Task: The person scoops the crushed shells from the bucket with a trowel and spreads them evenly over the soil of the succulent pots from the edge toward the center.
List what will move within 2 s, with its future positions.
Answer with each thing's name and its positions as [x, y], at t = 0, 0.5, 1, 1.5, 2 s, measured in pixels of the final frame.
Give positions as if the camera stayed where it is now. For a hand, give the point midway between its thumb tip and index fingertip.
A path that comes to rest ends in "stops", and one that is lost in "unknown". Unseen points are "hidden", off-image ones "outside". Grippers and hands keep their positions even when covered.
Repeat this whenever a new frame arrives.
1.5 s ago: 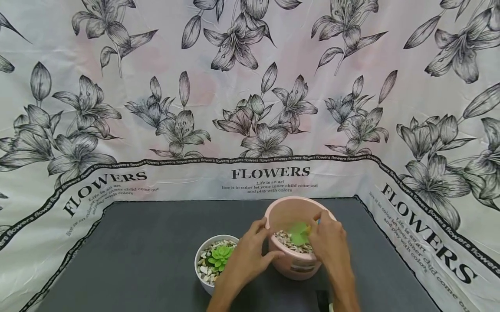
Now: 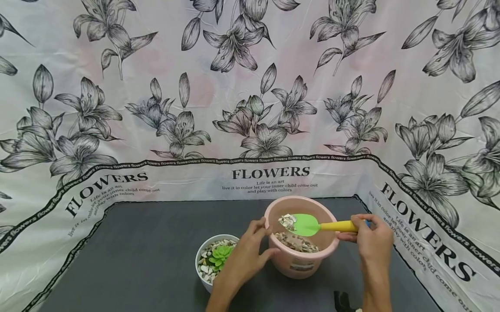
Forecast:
green trowel with yellow handle: [323, 226] [313, 226] [276, 232] [239, 243] [230, 237]
left hand: [280, 237] [257, 231] [215, 246] [217, 257] [217, 260]
right hand: [355, 214] [346, 212] [306, 216] [256, 226] [241, 231]

